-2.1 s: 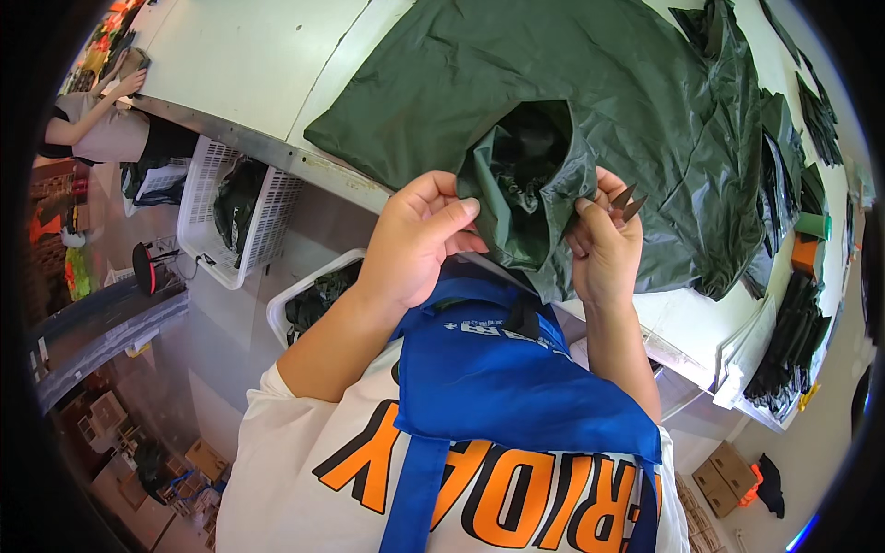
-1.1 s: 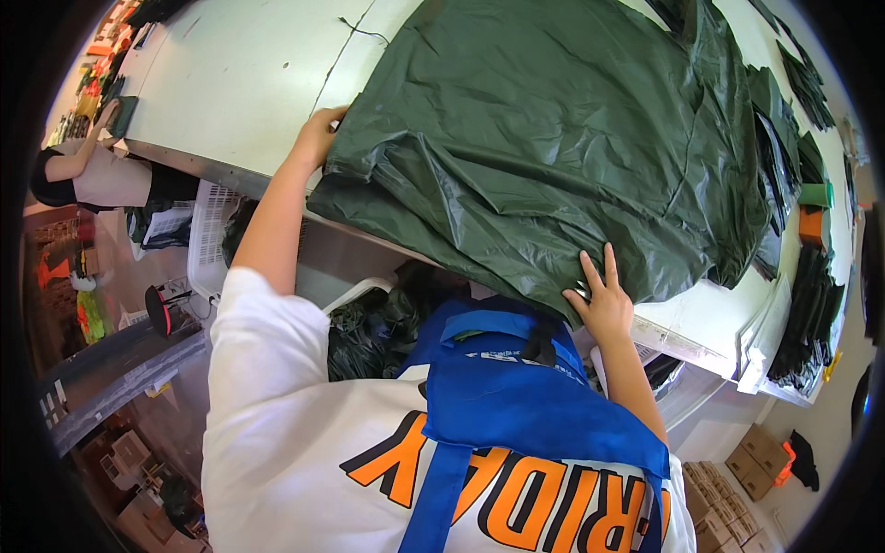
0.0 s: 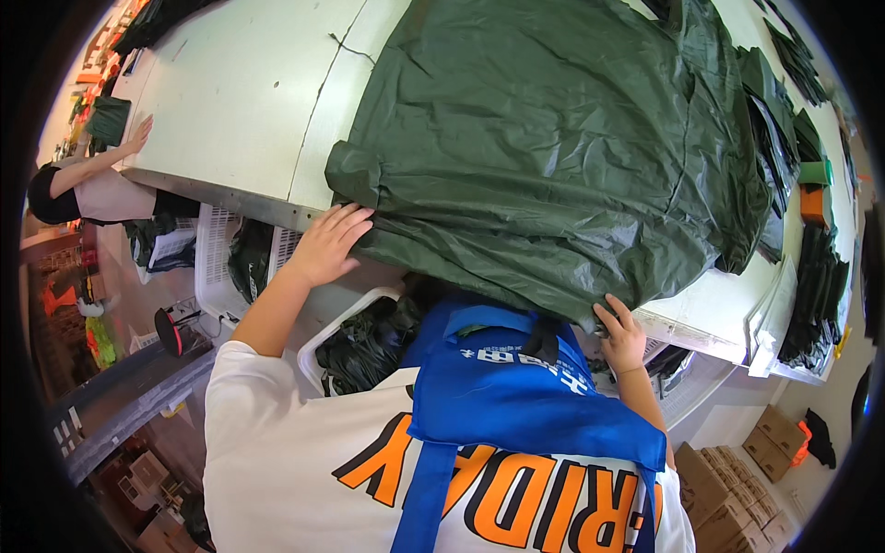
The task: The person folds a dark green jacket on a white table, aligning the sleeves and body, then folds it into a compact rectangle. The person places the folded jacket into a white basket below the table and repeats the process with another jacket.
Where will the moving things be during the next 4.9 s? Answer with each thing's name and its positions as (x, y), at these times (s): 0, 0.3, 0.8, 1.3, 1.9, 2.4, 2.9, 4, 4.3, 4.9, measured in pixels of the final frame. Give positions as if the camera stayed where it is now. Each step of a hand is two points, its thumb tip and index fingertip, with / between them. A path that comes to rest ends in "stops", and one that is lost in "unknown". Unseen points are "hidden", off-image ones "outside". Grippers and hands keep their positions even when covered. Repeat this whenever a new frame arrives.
dark green jacket: (546, 159) (548, 158) (566, 124) (584, 133) (563, 165) (570, 159) (579, 137) (556, 160) (528, 161) (522, 124)
small thread snips: hidden hidden (680, 156) hidden hidden hidden (535, 88) (731, 184) stops
left hand: (348, 246)/(368, 227) (328, 238)/(339, 229) (359, 111)/(368, 110) (359, 131)/(350, 136) (434, 195)/(438, 157) (650, 145)/(658, 113) (639, 147)/(641, 116) (618, 83)/(611, 75) (452, 37)/(418, 8) (531, 131)/(518, 87)
right hand: (609, 330)/(599, 308) (650, 325)/(647, 312) (679, 154)/(684, 151) (721, 253)/(723, 270) (664, 312)/(670, 321) (685, 56)/(701, 63) (561, 99)/(553, 96) (694, 193)/(703, 184) (605, 126)/(617, 94) (582, 126)/(570, 81)

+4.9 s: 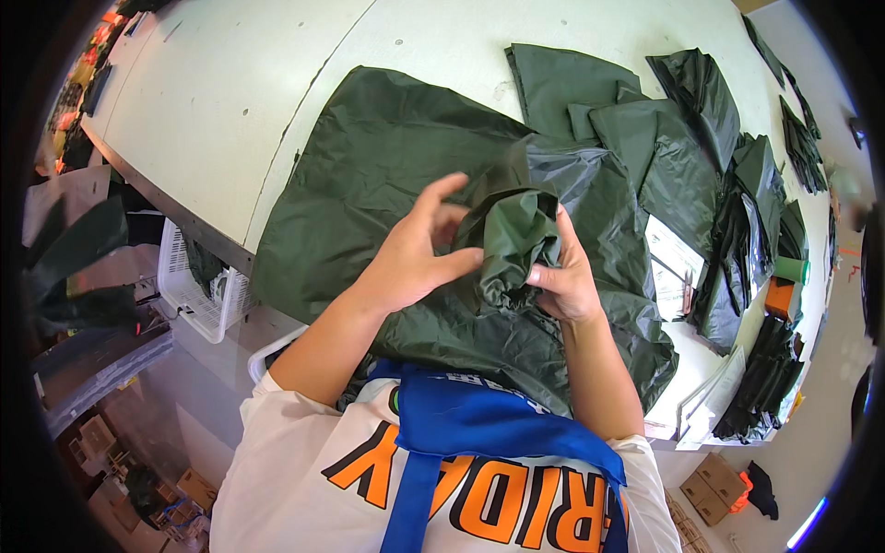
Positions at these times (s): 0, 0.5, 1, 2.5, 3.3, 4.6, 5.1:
dark green jacket: (463, 249) (471, 239) (479, 250) (450, 233) (472, 221) (440, 312) (489, 333)
left hand: (471, 257)/(472, 195) (511, 292)/(531, 278) (419, 197)/(422, 179) (336, 55)/(334, 59) (342, 79)/(334, 84) (275, 289)/(279, 279) (342, 269)/(340, 229)
right hand: (522, 271)/(530, 200) (545, 248)/(556, 246) (522, 257)/(543, 210) (612, 224)/(621, 224) (608, 176)/(617, 183) (524, 393)/(525, 397) (648, 366)/(653, 351)

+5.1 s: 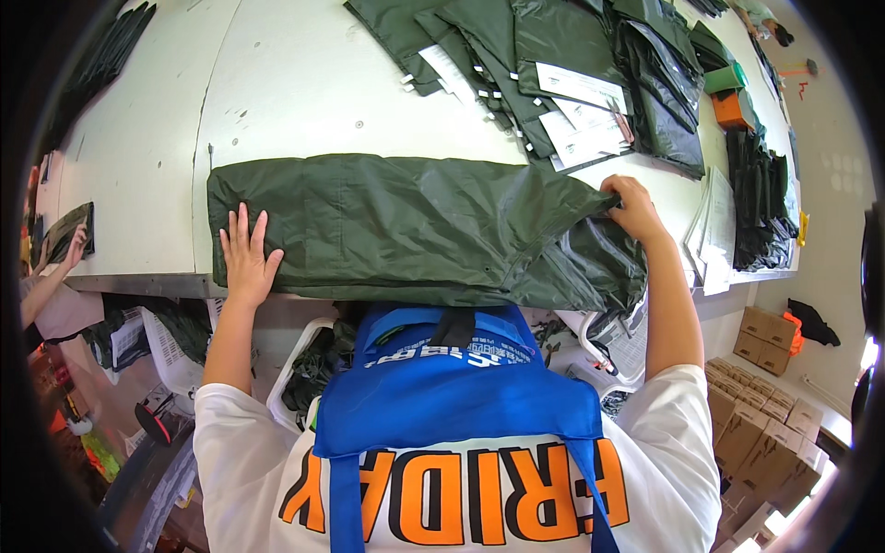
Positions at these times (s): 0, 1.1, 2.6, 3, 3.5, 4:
dark green jacket: (429, 231) (404, 224) (537, 204) (537, 210) (593, 232) (592, 217)
folded dark green rain pants: (671, 135) (671, 135) (664, 125) (705, 156) (466, 216) (479, 214)
left hand: (281, 249)/(263, 213) (244, 241)/(246, 220) (469, 233)/(470, 183) (480, 227)/(476, 179) (365, 214)/(353, 190) (491, 256)/(512, 218)
right hand: (619, 204)/(614, 185) (359, 210)/(377, 181) (673, 133)/(663, 132) (740, 186)/(731, 170) (525, 185)/(499, 165) (647, 198)/(669, 197)

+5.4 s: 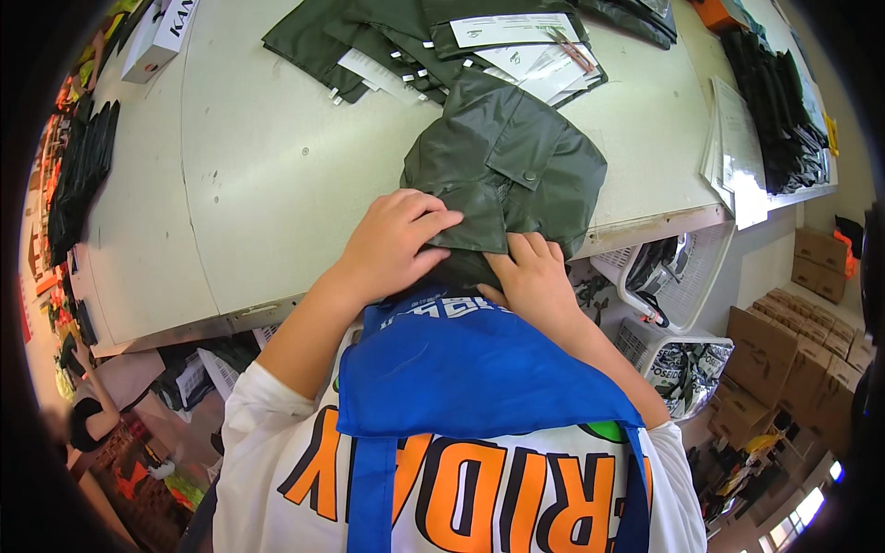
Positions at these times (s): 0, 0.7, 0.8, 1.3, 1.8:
left hand: (436, 254)/(461, 214) (429, 226)/(445, 213) (434, 234)/(452, 222) (464, 253)/(472, 243) (447, 223)/(447, 205)
right hand: (493, 288)/(489, 248) (563, 215)/(566, 190) (582, 211)/(589, 184) (541, 269)/(536, 224) (545, 270)/(534, 224)

